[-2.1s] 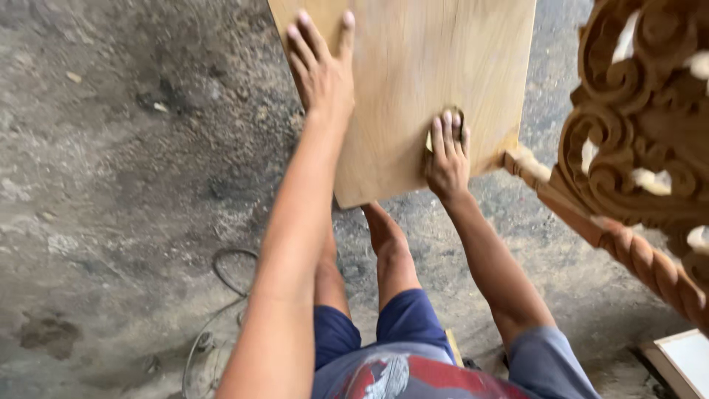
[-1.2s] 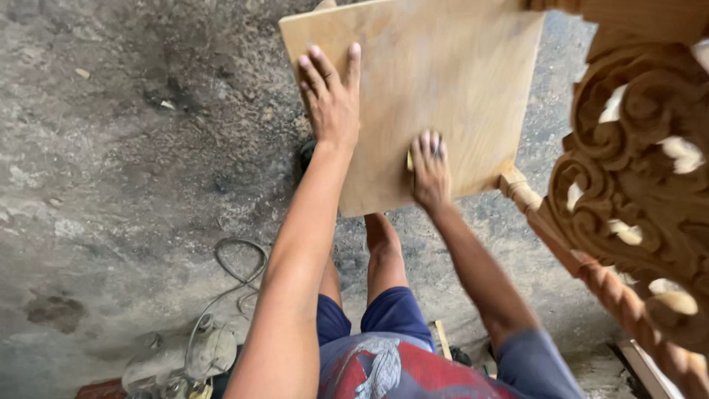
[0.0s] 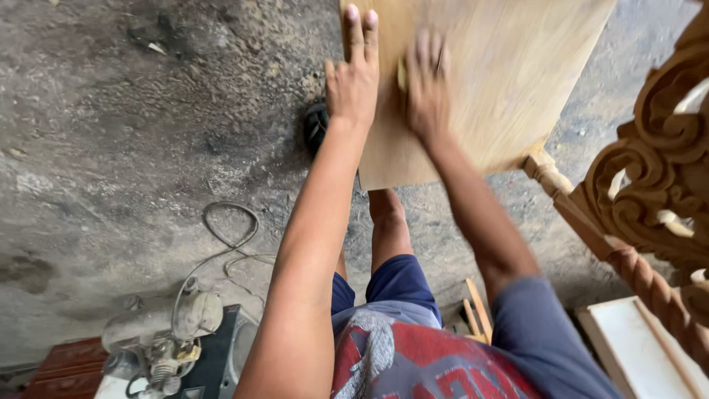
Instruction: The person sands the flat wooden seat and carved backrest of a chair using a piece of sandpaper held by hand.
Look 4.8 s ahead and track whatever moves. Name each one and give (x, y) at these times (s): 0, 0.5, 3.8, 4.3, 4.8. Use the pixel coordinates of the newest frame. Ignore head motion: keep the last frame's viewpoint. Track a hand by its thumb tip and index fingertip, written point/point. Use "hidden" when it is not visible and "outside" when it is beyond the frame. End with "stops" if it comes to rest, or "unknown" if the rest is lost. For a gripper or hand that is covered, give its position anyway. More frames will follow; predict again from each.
folded piece of sandpaper: (414, 69) hidden hidden (536, 44) (519, 143)
right hand: (407, 81)/(413, 51) (447, 89)/(455, 67) (435, 18)/outside (522, 67)/(538, 39) (506, 134)/(524, 114)

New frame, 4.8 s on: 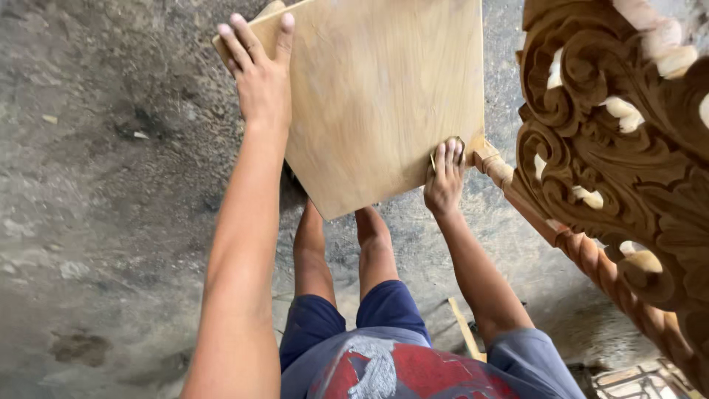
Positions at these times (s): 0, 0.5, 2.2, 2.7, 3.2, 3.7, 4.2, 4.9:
folded piece of sandpaper: (446, 154) (456, 57) hidden (455, 42) (429, 50) (394, 265) (310, 287) (247, 268)
left hand: (265, 68)/(280, 16) (323, 110)/(288, 44) (309, 79)/(335, 34) (309, 66)/(337, 18) (326, 103)/(337, 33) (276, 72)/(257, 17) (262, 134)/(244, 106) (245, 249)/(236, 239)
right hand: (432, 148)/(442, 127) (448, 68)/(453, 45) (455, 53)/(448, 33) (439, 51)/(452, 17) (398, 59)/(426, 41) (392, 263)/(401, 257) (307, 284)/(295, 291) (248, 279)/(250, 254)

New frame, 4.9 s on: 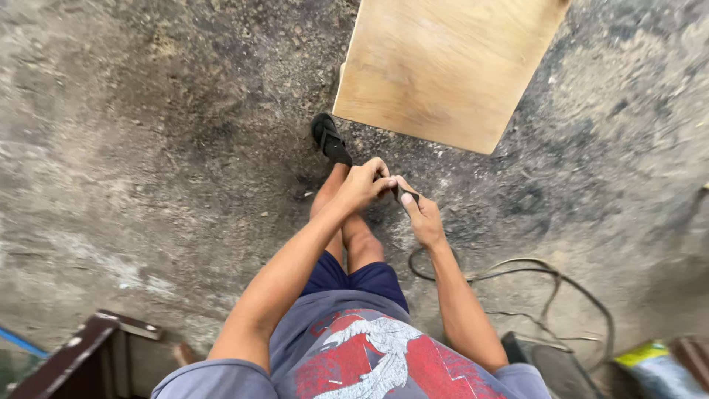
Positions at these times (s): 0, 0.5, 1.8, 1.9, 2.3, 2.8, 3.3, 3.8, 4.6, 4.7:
folded piece of sandpaper: (402, 192) (452, 3) outside outside outside outside hidden hidden outside outside
left hand: (393, 181)/(384, 179) (389, 65)/(348, 15) (394, 82)/(354, 20) (393, 83)/(353, 21) (395, 84)/(358, 20) (391, 83)/(353, 18) (398, 90)/(360, 28) (395, 84)/(358, 20) (395, 83)/(355, 23) (395, 87)/(356, 26)
right hand: (405, 195)/(398, 181) (447, 24)/outside outside outside outside outside outside outside outside outside

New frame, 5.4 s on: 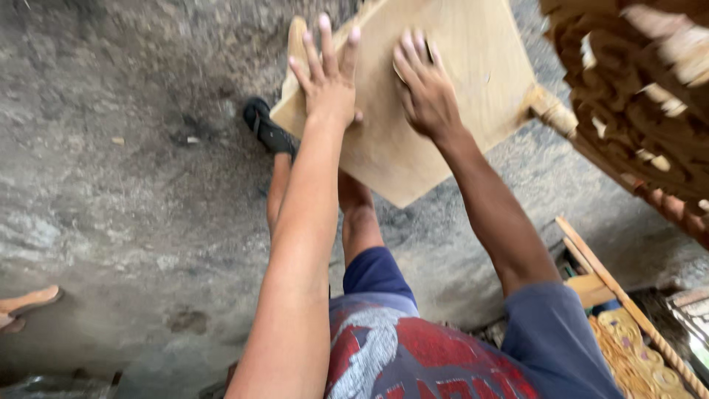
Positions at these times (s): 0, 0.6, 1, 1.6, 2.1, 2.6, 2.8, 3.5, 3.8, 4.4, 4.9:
folded piece of sandpaper: (419, 55) (457, 16) outside (437, 62) (154, 25) (250, 155) (369, 179) (324, 171) (337, 182) (446, 79) outside
left hand: (359, 114)/(353, 28) (359, 114)/(352, 26) (355, 113)/(353, 26) (357, 114)/(349, 40) (85, 57)/(82, 23) (225, 132)/(230, 127) (362, 164)/(368, 152) outside outside outside outside
right hand: (416, 70)/(420, 40) (446, 38)/(449, 3) (416, 1)/outside (423, 97)/(439, 70) (150, 45)/(142, 7) (229, 174)/(274, 157) (334, 173)/(336, 159) (343, 167)/(338, 160) (349, 180)/(346, 177) (471, 85)/(452, 56) outside

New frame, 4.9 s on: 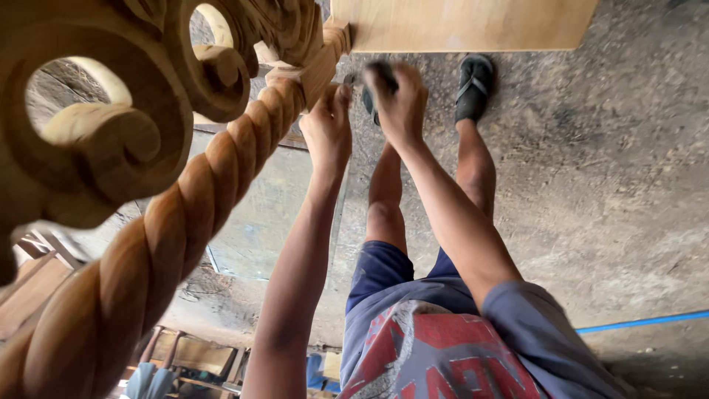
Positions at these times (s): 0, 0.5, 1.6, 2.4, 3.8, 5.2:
folded piece of sandpaper: (380, 80) (373, 33) (359, 31) (364, 37) (449, 130) (418, 45)
left hand: (346, 86)/(345, 98) (333, 77)/(328, 69) (334, 93)/(326, 81) (334, 92)/(324, 77) (449, 135)/(444, 120) (335, 56)/(327, 56)
right hand: (371, 71)/(376, 70) (356, 24)/(369, 31) (348, 37)/(360, 40) (352, 30)/(363, 41) (455, 141)/(453, 128) (416, 59)/(398, 53)

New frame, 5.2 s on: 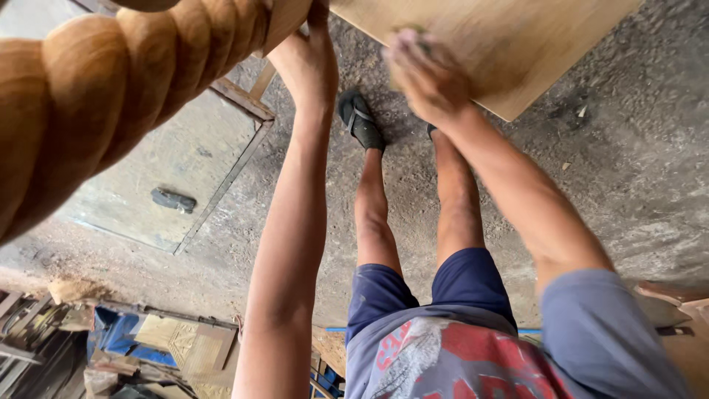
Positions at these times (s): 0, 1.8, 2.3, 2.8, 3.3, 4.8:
folded piece of sandpaper: (404, 47) hidden outside outside hidden hidden
left hand: (318, 2)/outside outside outside outside outside outside
right hand: (394, 59)/(381, 42) outside outside outside outside outside

